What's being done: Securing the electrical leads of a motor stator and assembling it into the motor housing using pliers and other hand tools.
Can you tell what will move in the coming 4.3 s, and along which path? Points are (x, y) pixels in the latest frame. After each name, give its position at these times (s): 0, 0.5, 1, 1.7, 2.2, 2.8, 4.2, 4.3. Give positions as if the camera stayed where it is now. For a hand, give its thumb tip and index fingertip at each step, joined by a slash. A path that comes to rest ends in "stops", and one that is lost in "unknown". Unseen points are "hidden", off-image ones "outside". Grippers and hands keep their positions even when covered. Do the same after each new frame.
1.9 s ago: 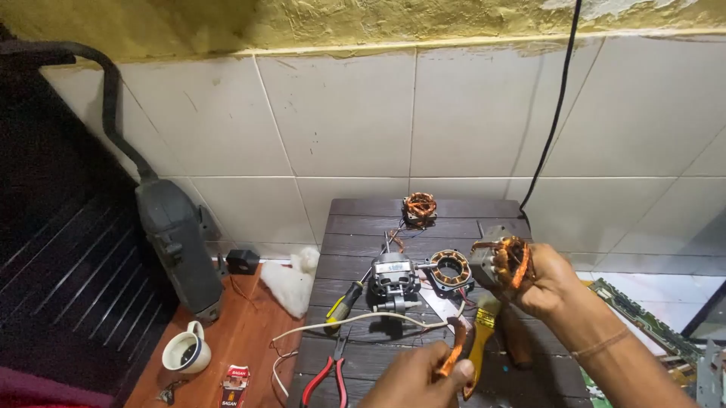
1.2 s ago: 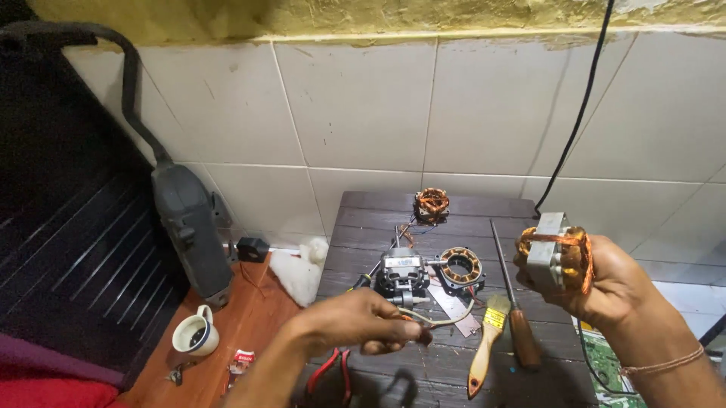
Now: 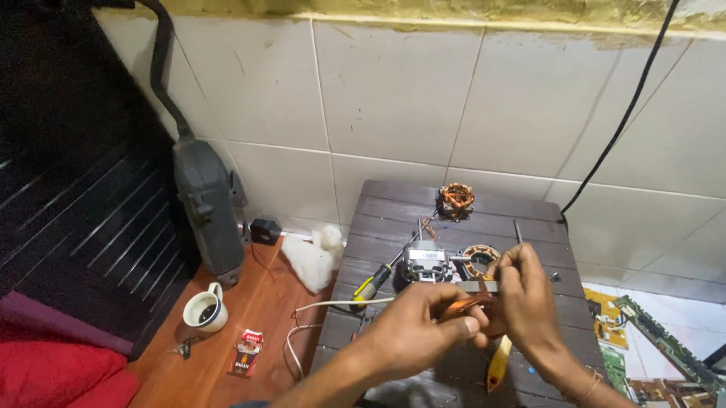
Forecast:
square metal stator with copper windings: (481, 297) (500, 271) (511, 278) (505, 287) (517, 280) (506, 274) (564, 252) (570, 253)
loose copper wire coil: (463, 307) (536, 368) (511, 370) (482, 371) (485, 370) (480, 364) (491, 287) (494, 279)
left hand: (480, 323)/(483, 329) (525, 341)/(530, 380) unknown
right hand: (507, 264)/(498, 270) (541, 246)/(532, 249) (535, 262)/(530, 257) (511, 277)/(497, 270) (545, 234)/(516, 254) (514, 250)/(497, 258) (579, 234)/(565, 239) (582, 232)/(571, 237)

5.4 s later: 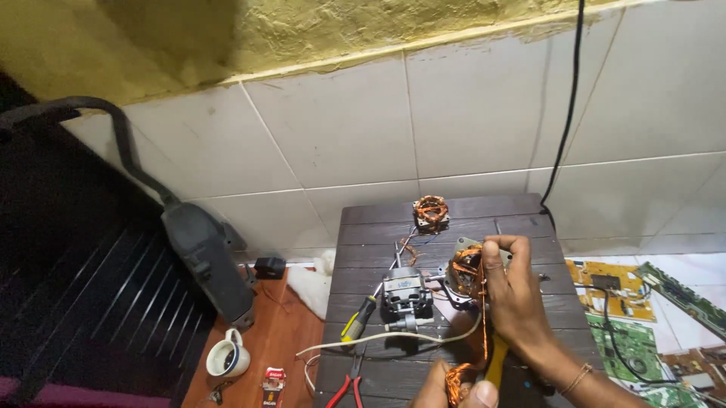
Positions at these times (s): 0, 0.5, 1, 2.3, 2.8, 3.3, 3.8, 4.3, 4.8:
square metal stator with copper windings: (472, 270) (498, 248) (518, 257) (431, 330) (449, 299) (440, 290) (465, 287) (481, 292) (439, 378)
loose copper wire coil: hidden hidden (447, 388) (388, 329) (407, 319) (456, 384) (423, 358) (466, 366) (389, 300)
right hand: (490, 247)/(487, 250) (527, 222)/(522, 238) (534, 224)/(507, 235) (425, 332)/(435, 307) (461, 281)/(465, 286) (464, 264)/(462, 273) (506, 254)/(491, 262) (513, 259)/(494, 266) (468, 307)/(437, 337)

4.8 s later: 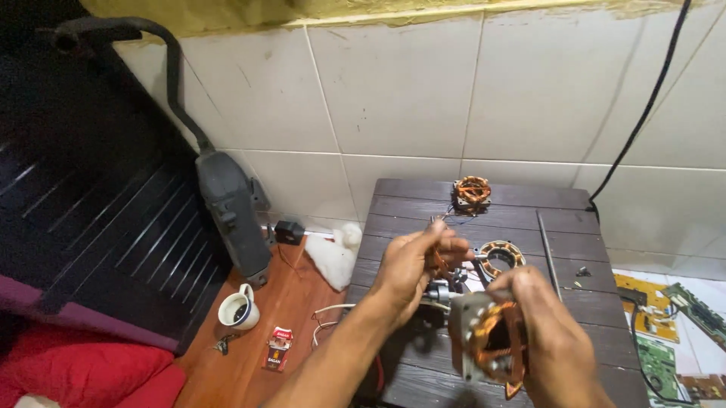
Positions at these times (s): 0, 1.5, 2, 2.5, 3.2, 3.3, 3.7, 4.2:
square metal stator with copper windings: (488, 337) (517, 259) (497, 270) (525, 259) (522, 254) (515, 261) (495, 279) (490, 284)
loose copper wire coil: (441, 258) hidden hidden (498, 325) (526, 352) (523, 353) (512, 358) (497, 363)
right hand: (529, 271)/(489, 298) (559, 232)/(543, 239) (533, 239)/(539, 240) (563, 232)/(535, 250) (542, 219)/(519, 230) (535, 227)/(521, 236) (518, 246)/(512, 258) (505, 256)/(507, 266)

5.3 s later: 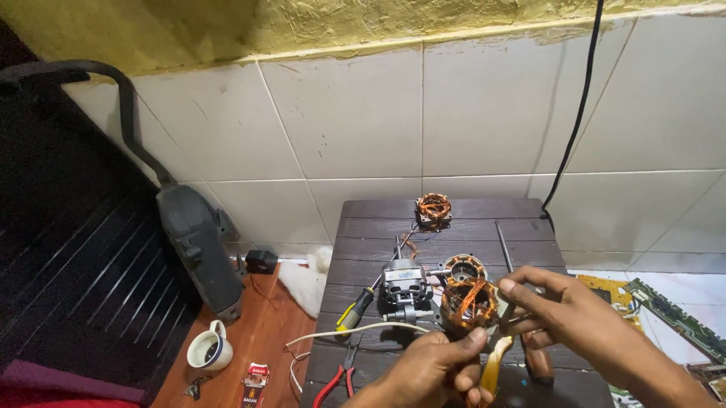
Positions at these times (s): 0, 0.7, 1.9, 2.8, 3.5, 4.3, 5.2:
square metal stator with copper windings: (471, 307) (460, 327) (450, 324) (442, 350) (444, 338) (448, 338) (433, 339)
loose copper wire coil: hidden hidden outside (395, 387) (390, 395) outside (391, 381)
left hand: (486, 332)/(468, 372) (477, 344)/(479, 368) (462, 347)/(464, 347) (420, 325)/(415, 334) (414, 333)/(414, 336) (424, 361)/(422, 359) (409, 342)/(404, 351)
right hand: (500, 283)/(502, 303) (479, 337)/(469, 313) (462, 348)/(467, 334) (451, 327)/(452, 327) (435, 392)/(456, 305) (476, 350)/(433, 304) (434, 349)/(421, 346)

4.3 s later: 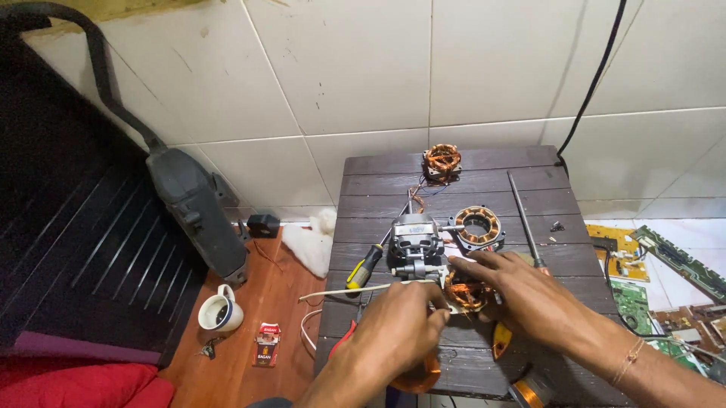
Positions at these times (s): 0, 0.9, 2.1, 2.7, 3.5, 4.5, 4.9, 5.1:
square metal stator with copper windings: (466, 291) (450, 294) (444, 302) stops
loose copper wire coil: (420, 374) (410, 337) (402, 312) stops
red-handled pliers: (351, 329) hidden (348, 340) (433, 340) (432, 324) (437, 328) stops
left hand: (444, 315)/(441, 313) (427, 297)/(422, 306) (364, 351)/(376, 342) (445, 341)/(453, 361) (445, 322)/(455, 344) (468, 331)/(467, 347) (475, 334)/(449, 342) (468, 339)/(450, 342)
right hand: (493, 303)/(448, 259) (451, 304)/(437, 301) (434, 297)/(429, 298) (440, 286)/(444, 293) (444, 288)/(440, 292) stops

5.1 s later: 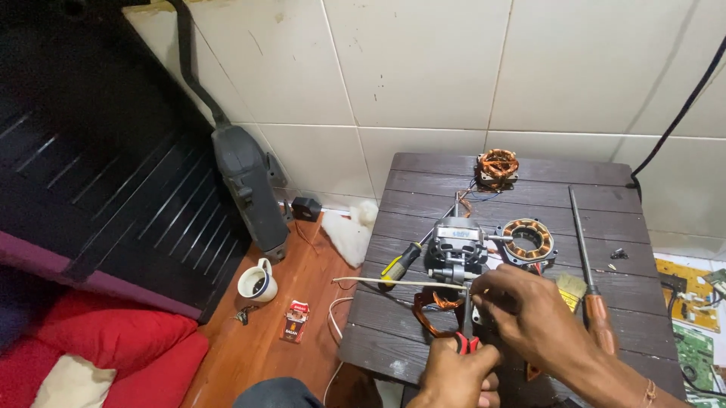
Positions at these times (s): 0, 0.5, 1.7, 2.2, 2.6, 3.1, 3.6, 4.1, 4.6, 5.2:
square metal stator with copper windings: (481, 313) (482, 309) (479, 312) (479, 315) (477, 312) (477, 320) (487, 316) (498, 322) (504, 325) (517, 314)
loose copper wire coil: (437, 314) (437, 314) (437, 314) (437, 314) (437, 314) (437, 314) (437, 314) (437, 314) (492, 342) (513, 342)
red-handled pliers: (467, 339) (466, 338) (463, 346) (462, 345) (462, 345) (457, 351) (410, 316) (413, 315) (390, 324) (390, 324)
left hand: (498, 356)/(478, 356) (499, 348)/(496, 370) (503, 355)/(472, 364) (502, 356)/(474, 364) (506, 357)/(480, 366) (491, 365)/(474, 375) (412, 320)/(400, 311) (435, 326)/(400, 302) (488, 302)/(481, 302) (493, 285)/(490, 290)
right hand: (479, 299)/(472, 299) (475, 299)/(473, 298) (477, 297)/(472, 301) (476, 300)/(475, 299) (479, 300)/(478, 301) (493, 314)/(477, 301) (492, 307)/(480, 303) (494, 307)/(486, 304) (500, 292)/(498, 288) (512, 288)/(508, 277)

